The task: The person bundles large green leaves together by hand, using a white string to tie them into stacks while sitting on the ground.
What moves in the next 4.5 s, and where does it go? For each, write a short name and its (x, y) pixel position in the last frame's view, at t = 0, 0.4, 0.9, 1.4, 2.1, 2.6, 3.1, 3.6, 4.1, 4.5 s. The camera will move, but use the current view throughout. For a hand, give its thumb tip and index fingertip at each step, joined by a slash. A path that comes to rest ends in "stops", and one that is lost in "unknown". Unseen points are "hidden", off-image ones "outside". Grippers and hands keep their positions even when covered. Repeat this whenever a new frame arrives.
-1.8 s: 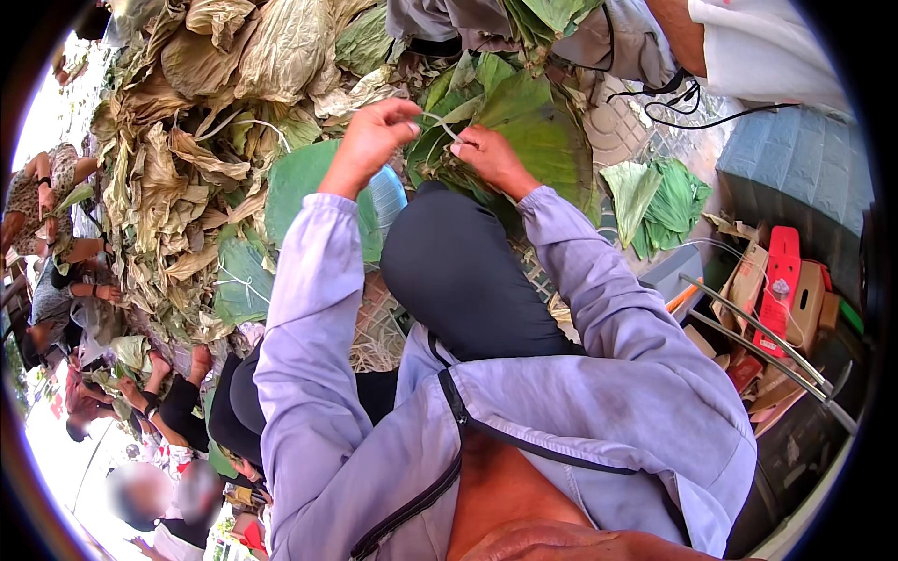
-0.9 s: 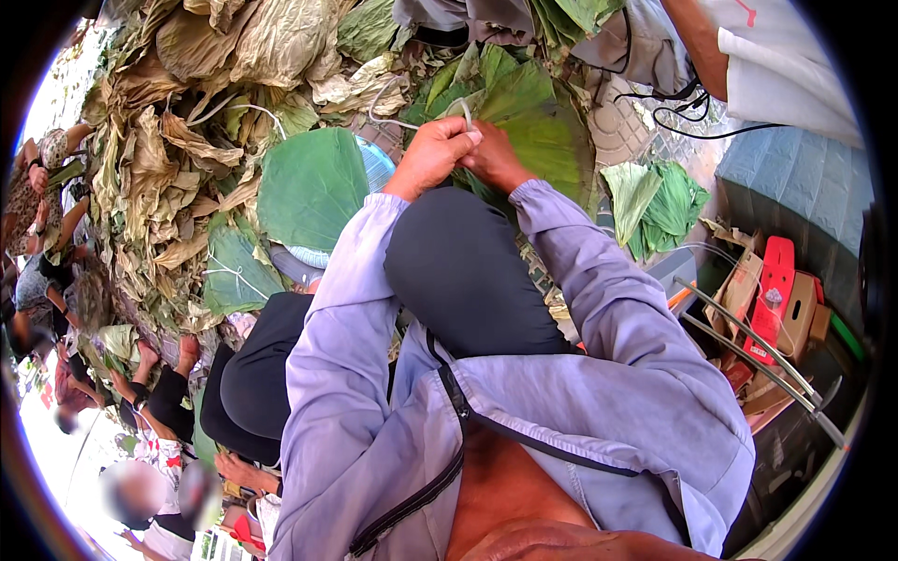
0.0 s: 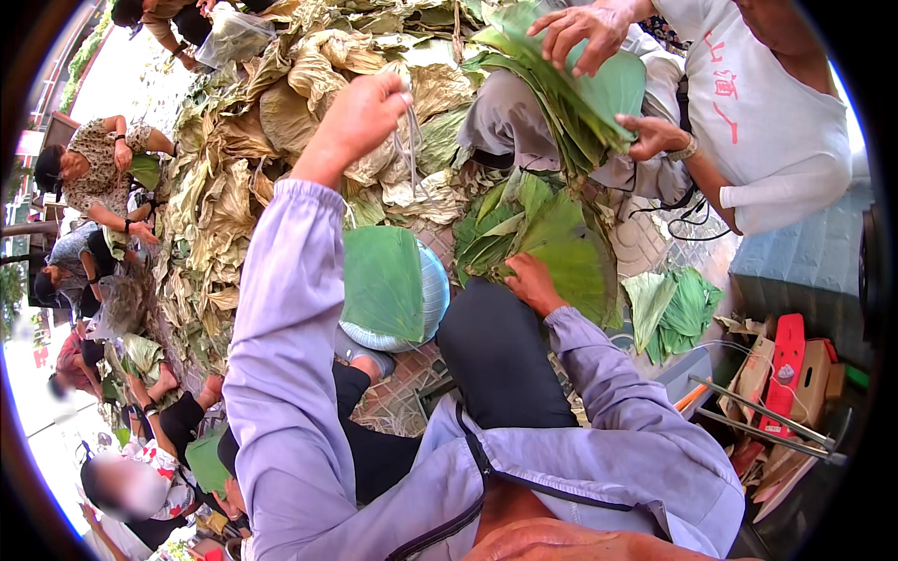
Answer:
white string: (410, 129) (438, 80) (445, 135) (445, 135) (445, 135) hidden hidden hidden hidden hidden
yellow-green folded lotus leaf: (570, 252) (570, 252) (570, 252) (570, 252) (570, 252) (548, 252) (390, 250) (284, 406) (345, 402) (342, 422)
left hand: (406, 98)/(401, 104) (411, 55)/(398, 27) (352, 302)/(352, 279) (367, 345)/(366, 323) (383, 345)/(379, 321) (381, 347)/(375, 322) (358, 339)/(355, 315) (323, 373)/(315, 339) (357, 389)/(344, 358) (345, 408)/(333, 371)
right hand: (507, 282)/(508, 267) (508, 303)/(512, 292) (527, 287)/(533, 270) (532, 280)/(531, 270) (497, 267)/(497, 265) (533, 267)/(533, 260) (443, 175)/(446, 140) (395, 356)/(388, 328) (416, 337)/(408, 312) (415, 351)/(406, 324)

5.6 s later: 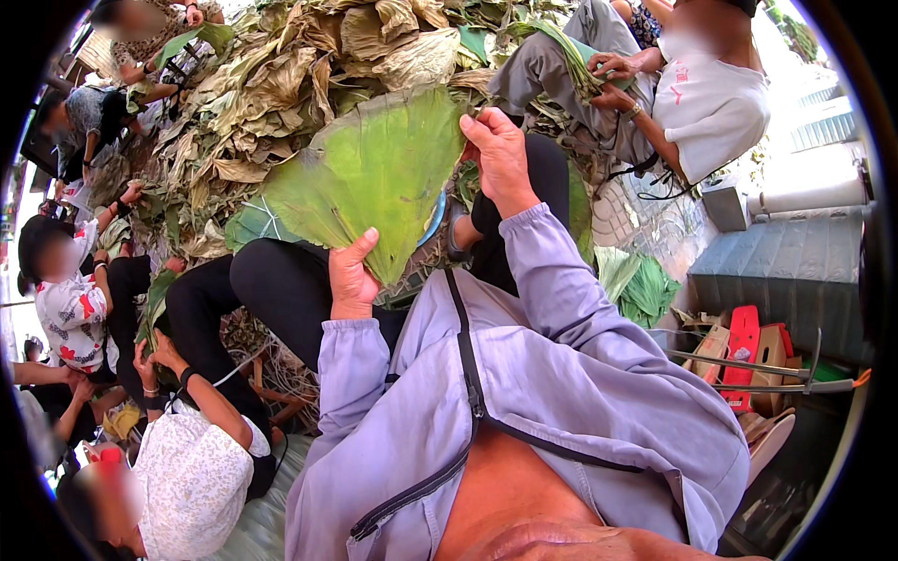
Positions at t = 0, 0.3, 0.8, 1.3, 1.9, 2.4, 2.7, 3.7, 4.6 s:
yellow-green folded lotus leaf: (379, 175) (371, 170) (386, 160) (381, 164) (368, 173) (358, 174) (334, 171) (415, 107) (446, 90)
left hand: (371, 230)/(361, 203) (370, 227)/(351, 207) (382, 225)/(355, 203) (369, 228)/(352, 208) (347, 236)/(337, 218) (357, 233)/(340, 212) (352, 216)/(342, 197) (298, 168)/(301, 169) (309, 164)/(313, 164)
right hand: (468, 117)/(467, 123) (469, 115)/(467, 122) (486, 107)/(486, 115) (513, 90)/(508, 96) (449, 102)/(447, 113) (482, 58)/(489, 62) (416, 159)/(411, 147) (478, 154)/(465, 134) (501, 135)/(490, 122)

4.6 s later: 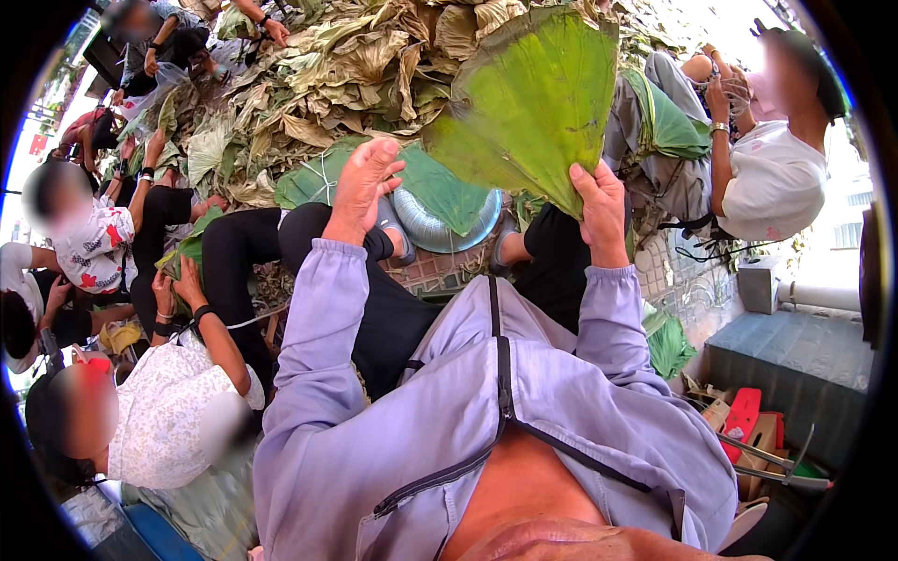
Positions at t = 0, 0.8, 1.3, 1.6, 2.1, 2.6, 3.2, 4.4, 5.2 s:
yellow-green folded lotus leaf: (530, 109) (535, 117) (540, 119) (548, 117) (542, 119) (533, 117) (528, 120) (528, 130) (512, 112)
left hand: (387, 144)/(388, 146) (429, 171)/(431, 165) (422, 178)/(421, 164) (415, 175)/(413, 168) (405, 171)/(403, 164) (404, 167)/(408, 167) (442, 164)/(434, 143) (423, 172)/(428, 169) (379, 168)/(381, 173)
right hand: (576, 167)/(568, 151) (585, 172)/(574, 154) (602, 168)/(594, 150) (604, 166)/(597, 149) (602, 168)/(594, 151) (595, 168)/(586, 152) (578, 178)/(568, 161) unknown

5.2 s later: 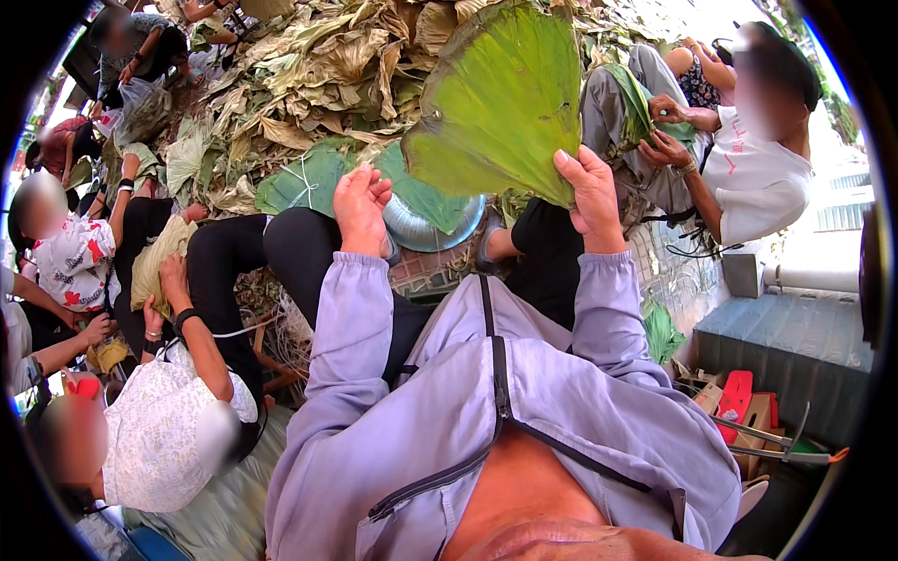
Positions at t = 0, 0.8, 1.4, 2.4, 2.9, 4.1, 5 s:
yellow-green folded lotus leaf: (500, 107) (426, 107) (425, 175) (417, 169) (433, 164) stops
left hand: (364, 167)/(366, 171) (432, 164)/(433, 161) (419, 228)/(414, 227) (409, 225)/(407, 224) (433, 243)/(430, 242) (442, 259)/(443, 257) (446, 254)/(446, 253)
right hand: (560, 153)/(552, 147) (486, 153)/(482, 157) (486, 145)/(481, 147) (506, 148)/(504, 146) (609, 198)/(608, 200) (548, 215)/(544, 207) (570, 205)/(570, 209)

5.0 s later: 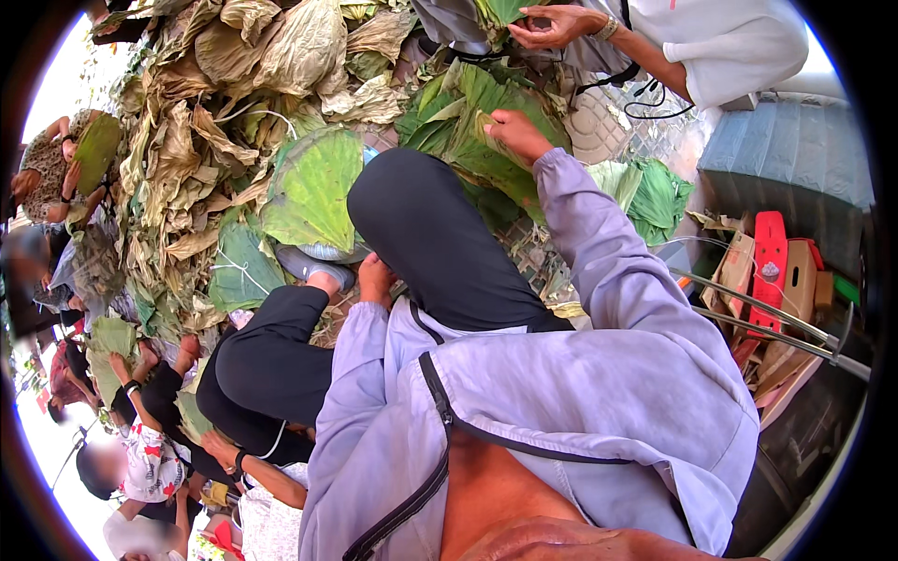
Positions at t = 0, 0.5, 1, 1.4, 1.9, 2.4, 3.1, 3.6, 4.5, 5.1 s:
green folded lotus leaf: (488, 129) (358, 95) (238, 313) (228, 295) (248, 292) (250, 283) (251, 276) (238, 278) (244, 267) (254, 261)
left hand: (391, 251)/(391, 248) (339, 215)/(346, 209) (273, 269)/(291, 238) (284, 266)/(273, 238) (305, 263)/(287, 236) (307, 265)/(285, 245) (301, 269)/(277, 248) (293, 270)/(269, 252) (296, 268)/(273, 250) (301, 270)/(279, 250)
right hand: (485, 129)/(489, 131) (380, 85)/(371, 72) (342, 310)/(323, 314) (359, 272)/(347, 252) (334, 165)/(339, 157) (348, 141)/(351, 140) (362, 135)/(362, 127) (336, 185)/(341, 161) (345, 168)/(342, 147) (337, 150)/(345, 126)

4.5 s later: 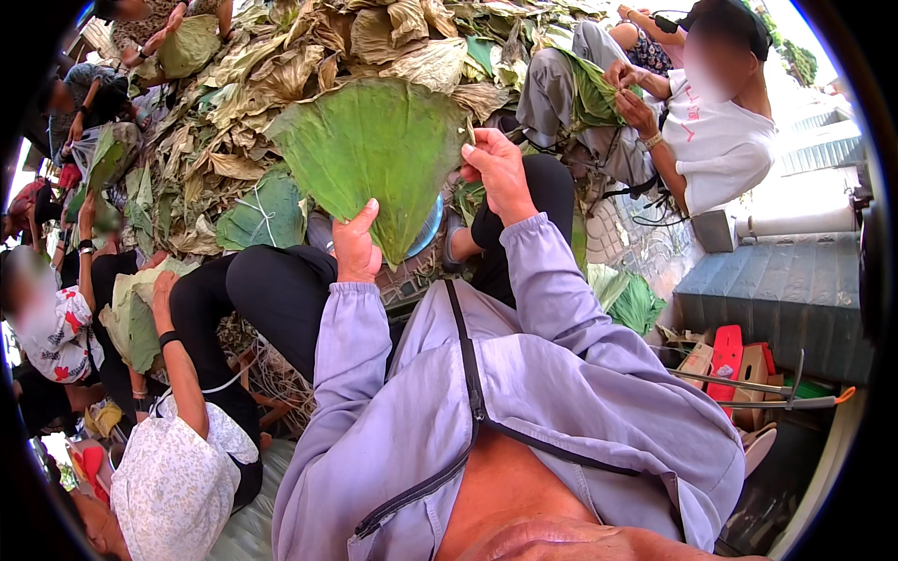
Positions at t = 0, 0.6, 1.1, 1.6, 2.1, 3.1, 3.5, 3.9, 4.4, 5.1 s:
green folded lotus leaf: (373, 154) (384, 156) (382, 159) (386, 162) (398, 177) (375, 182) (373, 180) (380, 176) stops
left hand: (376, 203)/(361, 180) (379, 206)/(365, 184) (377, 206)/(364, 183) (375, 204)/(367, 183) (393, 219)/(386, 197) (382, 223)/(379, 222) (383, 224)/(380, 227) (378, 229)/(376, 231) (398, 254)/(397, 254) (402, 275)/(406, 273)
right hand: (465, 148)/(465, 136) (471, 131)/(477, 123) (478, 135)/(478, 125) (487, 141)/(485, 129) (487, 127)/(481, 110) (467, 130)/(468, 122) (463, 138)/(464, 130) (460, 126)/(462, 120) (548, 138)/(547, 135) (506, 224)/(511, 209)

